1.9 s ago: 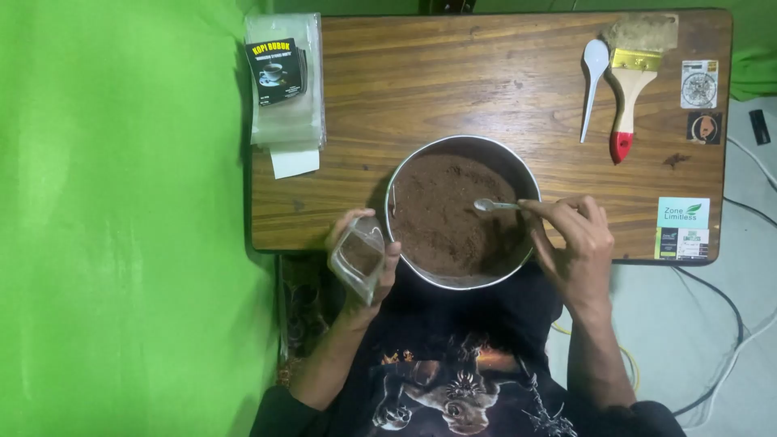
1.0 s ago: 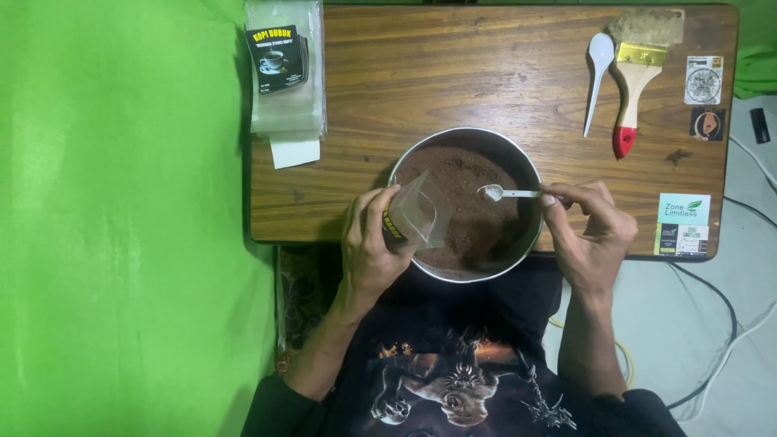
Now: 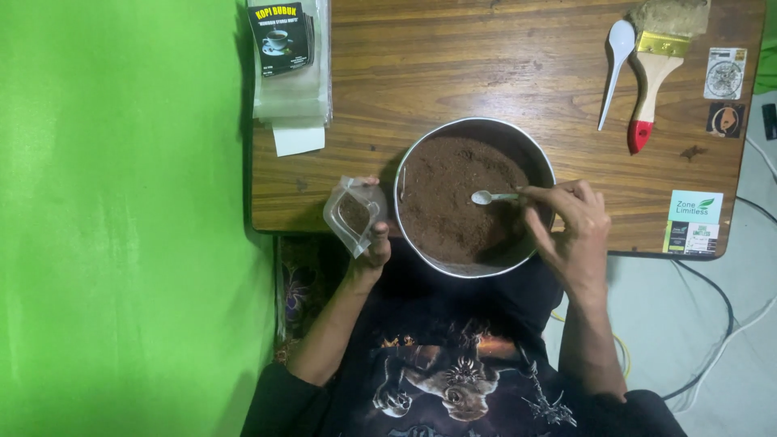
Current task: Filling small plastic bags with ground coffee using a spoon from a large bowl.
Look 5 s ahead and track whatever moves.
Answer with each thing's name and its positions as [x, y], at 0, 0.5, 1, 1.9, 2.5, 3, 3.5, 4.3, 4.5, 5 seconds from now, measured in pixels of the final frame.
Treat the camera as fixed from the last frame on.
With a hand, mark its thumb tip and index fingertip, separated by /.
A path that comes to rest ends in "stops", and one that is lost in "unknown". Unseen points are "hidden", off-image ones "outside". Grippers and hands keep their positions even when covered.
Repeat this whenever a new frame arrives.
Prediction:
small clear plastic bag of coffee: [354, 215] [408, 208] [415, 210] [381, 209] [420, 210] [395, 216] [367, 215] [420, 209] [400, 212] [355, 210]
small white plastic spoon: [498, 197] [507, 189] [454, 205] [482, 188] [508, 183] [500, 176] [482, 189] [458, 199] [499, 180] [486, 192]
left hand: [386, 230]/[361, 178] [428, 215]/[392, 181] [422, 213]/[402, 178] [416, 210]/[376, 181] [439, 221]/[403, 179] [423, 216]/[382, 180] [406, 218]/[371, 181] [425, 212]/[406, 177] [421, 210]/[390, 177] [381, 226]/[356, 176]
right hand: [530, 204]/[526, 197] [542, 188]/[536, 183] [499, 203]/[487, 207] [511, 196]/[505, 189] [546, 195]/[552, 181] [544, 185]/[536, 178] [512, 197]/[506, 194] [500, 207]/[490, 203] [536, 193]/[532, 184] [517, 203]/[511, 198]

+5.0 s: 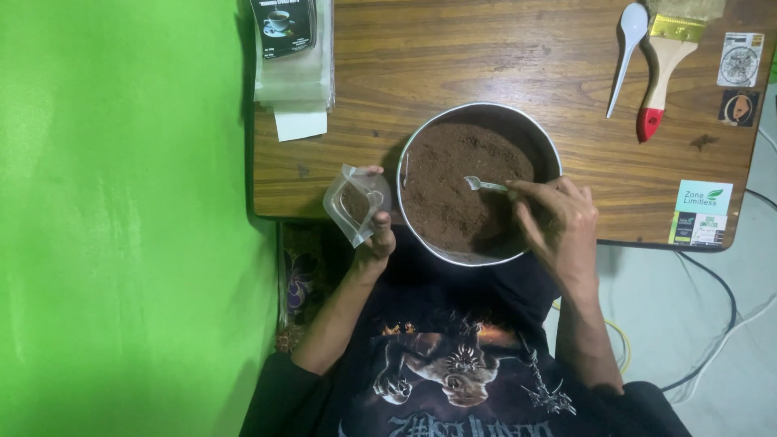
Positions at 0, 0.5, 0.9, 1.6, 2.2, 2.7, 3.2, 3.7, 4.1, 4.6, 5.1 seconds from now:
small clear plastic bag of coffee: [356, 203] [414, 204] [422, 203] [354, 213] [423, 206] [423, 202] [358, 216] [386, 202] [427, 202] [432, 199] [369, 215]
small white plastic spoon: [489, 186] [517, 177] [444, 211] [486, 186] [529, 174] [459, 193] [496, 192] [508, 183] [518, 178] [499, 183] [511, 181]
left hand: [382, 219]/[357, 168] [434, 208]/[397, 175] [430, 206]/[408, 174] [387, 216]/[358, 173] [443, 217]/[403, 177] [427, 209]/[407, 173] [403, 214]/[362, 176] [427, 208]/[375, 170] [454, 217]/[407, 169] [455, 214]/[407, 167] [419, 215]/[361, 176]
right hand: [520, 197]/[514, 192] [549, 185]/[550, 176] [493, 211]/[479, 212] [518, 193]/[512, 188] [559, 188]/[565, 174] [503, 204]/[494, 198] [532, 204]/[525, 197] [542, 191]/[537, 185] [555, 192]/[561, 177] [537, 199]/[545, 185] [544, 191]/[545, 179]

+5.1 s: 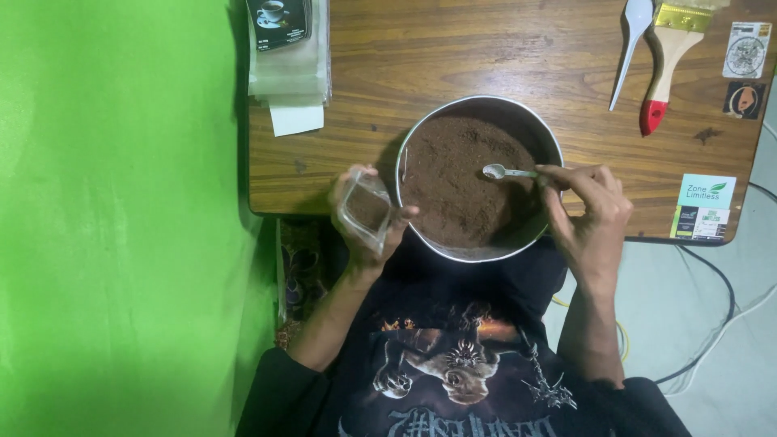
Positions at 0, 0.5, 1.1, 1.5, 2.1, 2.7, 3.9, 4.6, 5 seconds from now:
small clear plastic bag of coffee: [365, 209] [385, 197] [434, 196] [388, 201] [366, 197] [427, 197] [371, 202] [360, 217] [352, 203]
small white plastic spoon: [511, 172] [495, 176] [460, 207] [523, 168] [511, 181] [520, 171] [492, 180] [487, 171] [454, 171]
left hand: [417, 208]/[356, 168] [431, 213]/[376, 158] [448, 219]/[418, 158] [430, 208]/[367, 162] [421, 194]/[352, 157] [439, 217]/[411, 160] [416, 192]/[369, 162] [407, 205]/[354, 172] [396, 206]/[340, 160]
right hand: [545, 182]/[545, 170] [528, 184]/[524, 178] [509, 206]/[503, 197] [555, 182]/[560, 163] [539, 184]/[537, 179] [548, 179]/[553, 166] [528, 185]/[523, 181] [500, 170]/[502, 148] [467, 170]/[460, 171]

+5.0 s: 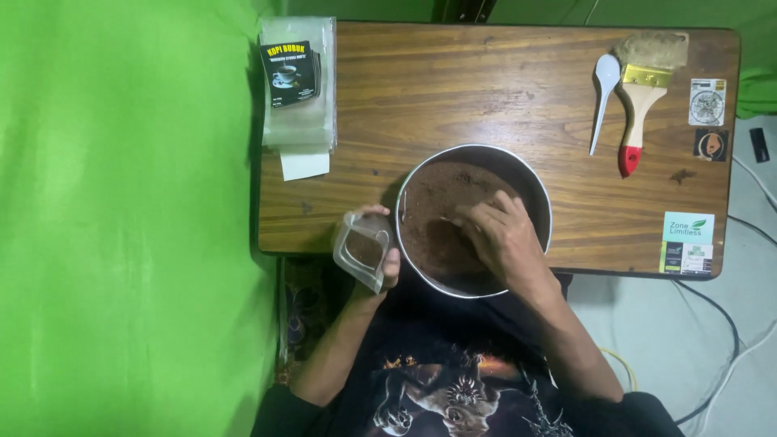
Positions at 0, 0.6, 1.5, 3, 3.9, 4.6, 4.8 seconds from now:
small clear plastic bag of coffee: [363, 249] [356, 253] [359, 235] [360, 246] [363, 250] [365, 228] [363, 247]
small white plastic spoon: [453, 220] [473, 234] [466, 235] [455, 238] [457, 233] [459, 215] [446, 234]
left hand: [402, 251]/[353, 212] [386, 251]/[352, 211] [399, 220]/[364, 200] [401, 225]/[367, 204] [404, 228]/[368, 206] [400, 220]/[372, 201] [403, 225]/[369, 204]
right hand: [464, 219]/[458, 219] [482, 231]/[480, 230] [478, 230]/[482, 236] [465, 235]/[466, 240] [468, 228]/[470, 234] [474, 217]/[469, 217] [457, 230]/[458, 236]

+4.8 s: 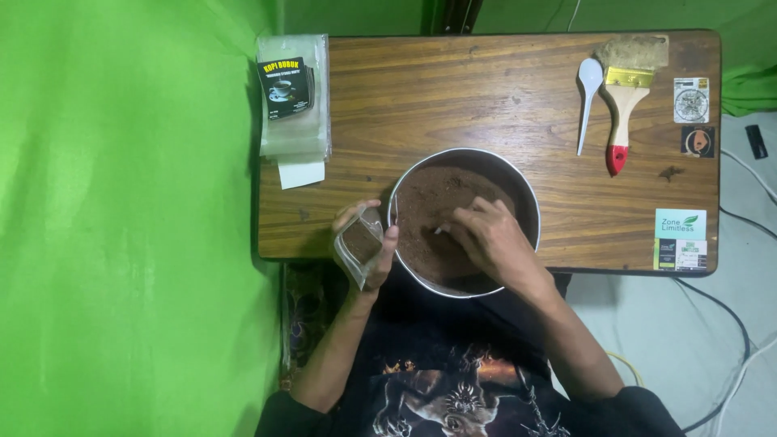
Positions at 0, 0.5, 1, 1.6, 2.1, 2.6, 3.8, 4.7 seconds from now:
small clear plastic bag of coffee: [359, 244] [362, 242] [365, 228] [364, 226] [358, 245] [357, 248] [361, 231] [367, 231]
small white plastic spoon: [442, 228] [462, 215] [460, 225] [453, 206] [478, 211] [441, 222] [491, 201] [478, 203]
right hand: [452, 224]/[453, 231] [473, 213]/[470, 214] [477, 220]/[474, 225] [462, 207]/[459, 207] [493, 207]/[488, 205] [453, 220]/[454, 228] [506, 205]/[499, 198] [489, 204]/[485, 205]

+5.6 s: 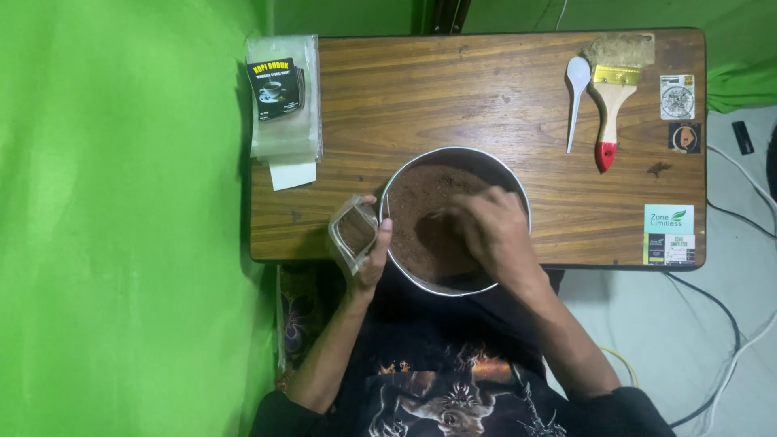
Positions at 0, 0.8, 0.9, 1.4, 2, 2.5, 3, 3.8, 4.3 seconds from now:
small white plastic spoon: [442, 215] [453, 233] [439, 225] [423, 243] [422, 253] [419, 244] [425, 259] [446, 238] [441, 231]
right hand: [460, 213]/[457, 212] [463, 229]/[465, 237] [455, 227]/[457, 234] [431, 243]/[432, 242] [435, 249]/[428, 247] [435, 243]/[430, 242] [441, 257]/[437, 258] [462, 234]/[462, 238] [458, 232]/[458, 233]

